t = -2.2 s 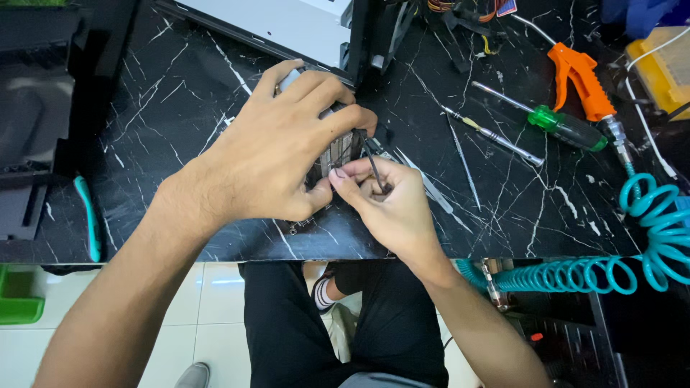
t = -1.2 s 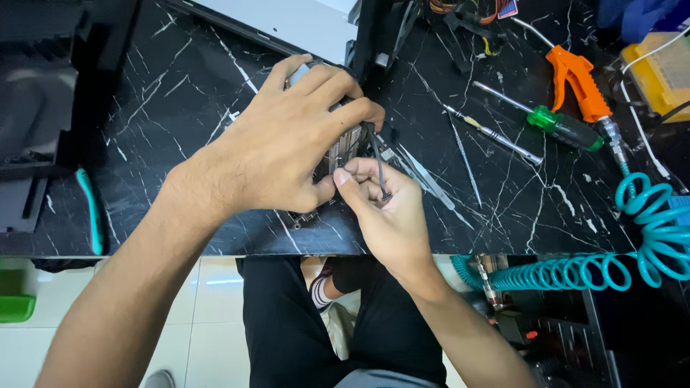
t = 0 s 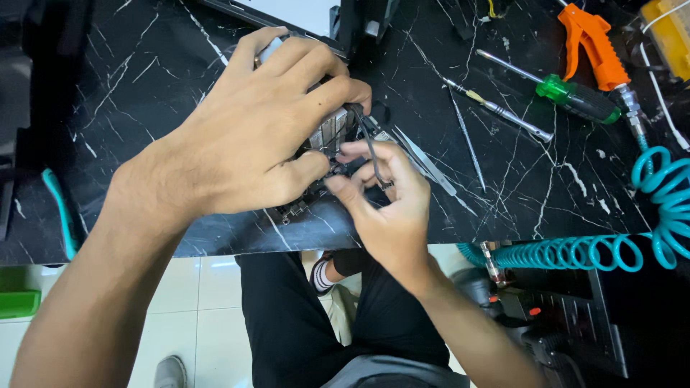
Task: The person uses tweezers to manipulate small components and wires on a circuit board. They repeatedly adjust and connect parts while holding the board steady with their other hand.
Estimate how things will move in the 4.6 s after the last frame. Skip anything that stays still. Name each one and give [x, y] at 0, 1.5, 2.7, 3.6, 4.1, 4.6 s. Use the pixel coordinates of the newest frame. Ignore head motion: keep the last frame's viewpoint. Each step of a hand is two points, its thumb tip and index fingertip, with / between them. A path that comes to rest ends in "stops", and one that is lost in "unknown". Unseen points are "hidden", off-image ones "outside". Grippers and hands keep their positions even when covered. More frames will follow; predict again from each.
black fan cable with connector: [371, 151] [361, 129] [361, 129] [361, 129] [340, 153] [347, 144]
right hand: [329, 177]/[346, 148] [348, 159]/[335, 171] [341, 144]/[347, 175] [346, 155]/[345, 181] [342, 152]/[387, 183] [345, 154]/[344, 181]

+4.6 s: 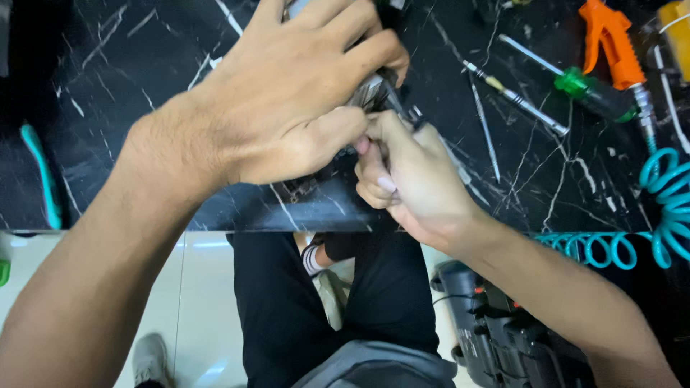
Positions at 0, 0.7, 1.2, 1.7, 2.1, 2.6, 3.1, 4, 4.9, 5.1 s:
black fan cable with connector: [399, 106] [399, 106] [399, 106] [399, 106] [415, 101] [404, 103] stops
left hand: [353, 112]/[381, 73] [350, 110]/[382, 69] [351, 111]/[381, 70] [351, 111]/[383, 70] [357, 109]/[382, 69] [372, 111]/[384, 67] [358, 107]/[384, 69] [364, 109]/[384, 68] [358, 115]/[384, 66] [365, 119]/[384, 71]
right hand: [366, 127]/[364, 156] [364, 135]/[369, 137] [366, 143]/[377, 129] [366, 127]/[363, 153] [366, 117]/[388, 120] [367, 112]/[401, 114] [374, 118]/[374, 112] [370, 122]/[373, 116] [361, 128]/[356, 118] [350, 138]/[361, 125]

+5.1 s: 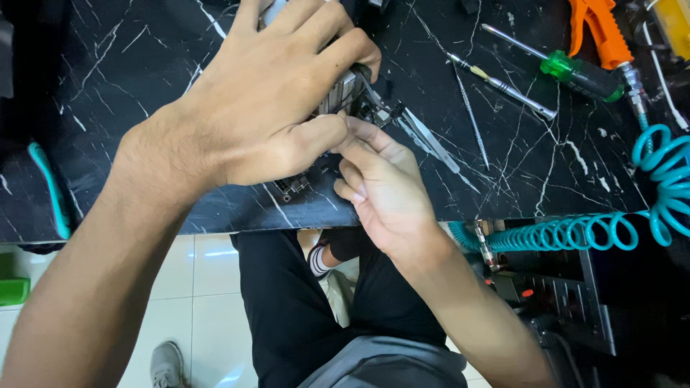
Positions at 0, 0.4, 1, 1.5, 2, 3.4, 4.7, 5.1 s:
left hand: [341, 119]/[357, 72] [337, 113]/[360, 70] [334, 102]/[362, 66] [332, 103]/[359, 69] [318, 161]/[362, 73] [303, 150]/[362, 74] [307, 148]/[363, 72] [306, 141]/[364, 67]
right hand: [335, 139]/[346, 126] [340, 123]/[358, 92] [383, 140]/[381, 113] [362, 159]/[347, 159] [362, 158]/[356, 152] [356, 134]/[355, 131] [344, 135]/[351, 123] [348, 126]/[345, 127]

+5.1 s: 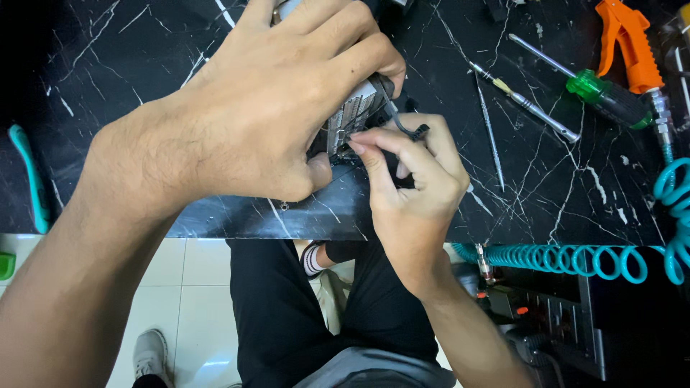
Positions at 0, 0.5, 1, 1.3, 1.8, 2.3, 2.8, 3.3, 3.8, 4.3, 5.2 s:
metal tweezers: [432, 132] [432, 132] [432, 132] [432, 132] [461, 154] [431, 166] [426, 142] [421, 140] [415, 135] [417, 132] [430, 127]
left hand: [311, 150]/[383, 75] [313, 150]/[385, 74] [314, 153]/[379, 79] [314, 164]/[383, 79] [327, 170]/[383, 78] [320, 160]/[381, 79] [320, 163]/[379, 81] [318, 162]/[379, 86] stops
right hand: [359, 136]/[356, 137] [365, 137]/[352, 138] [360, 131]/[351, 138] [370, 168]/[395, 158] [464, 172]/[473, 167] [403, 177]/[421, 158] [402, 145]/[424, 131] [393, 148]/[419, 134] [389, 139]/[414, 130] [401, 135]/[422, 129] [411, 132]/[427, 125]

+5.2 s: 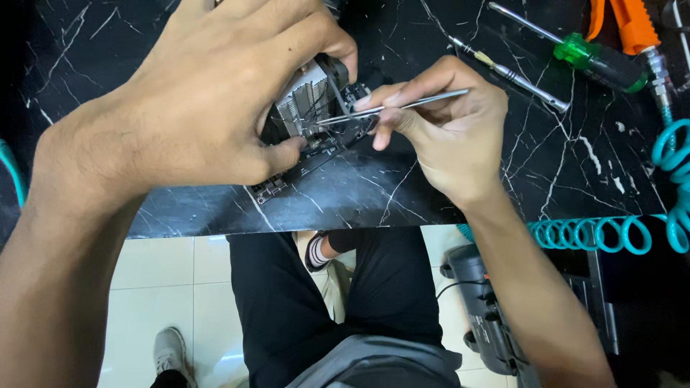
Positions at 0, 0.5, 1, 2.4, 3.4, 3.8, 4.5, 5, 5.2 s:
metal tweezers: [395, 107] [383, 113] [383, 117] [378, 94] [373, 96] [375, 102] [383, 109] [380, 104] [379, 102]
left hand: [289, 147]/[338, 64] [289, 152]/[339, 68] [289, 151]/[339, 64] [288, 134]/[338, 71] [284, 140]/[342, 67] [288, 140]/[341, 68] [289, 141]/[341, 70] [279, 147]/[342, 72] [275, 149]/[343, 71]
right hand: [379, 113]/[396, 105] [363, 121]/[387, 110] [357, 127]/[387, 112] [364, 105]/[384, 91] [364, 105]/[386, 89] [363, 121]/[374, 96] [367, 118]/[384, 99] [368, 111]/[380, 96] [365, 109]/[379, 96]

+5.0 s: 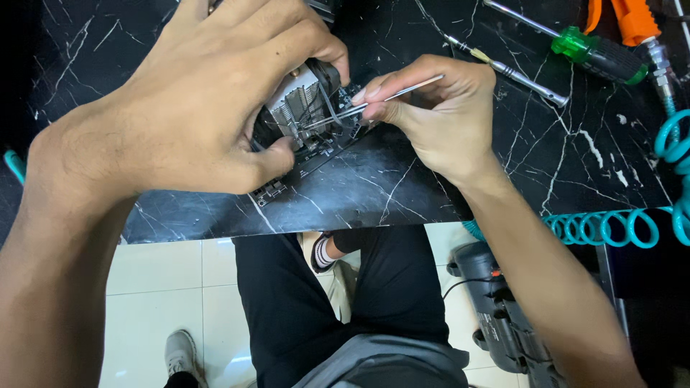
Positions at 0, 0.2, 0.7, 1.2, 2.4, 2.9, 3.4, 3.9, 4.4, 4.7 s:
metal tweezers: [373, 103] [372, 102] [375, 99] [375, 99] [371, 101] [368, 95] [367, 93] [379, 93] [373, 185] hidden
left hand: [274, 150]/[333, 74] [271, 152]/[334, 73] [281, 135]/[332, 70] [285, 139]/[332, 71] [278, 136]/[332, 70] [282, 140]/[333, 70] [285, 149]/[335, 74] [286, 142]/[334, 72] [285, 146]/[333, 73] [292, 141]/[332, 68]
right hand: [361, 111]/[373, 96] [359, 110]/[373, 96] [365, 107]/[375, 93] [368, 105]/[377, 89] [365, 106]/[373, 93] [365, 94]/[372, 90] [363, 92]/[373, 90] [359, 109]/[370, 82] [334, 165]/[342, 153] [320, 143]/[322, 140]

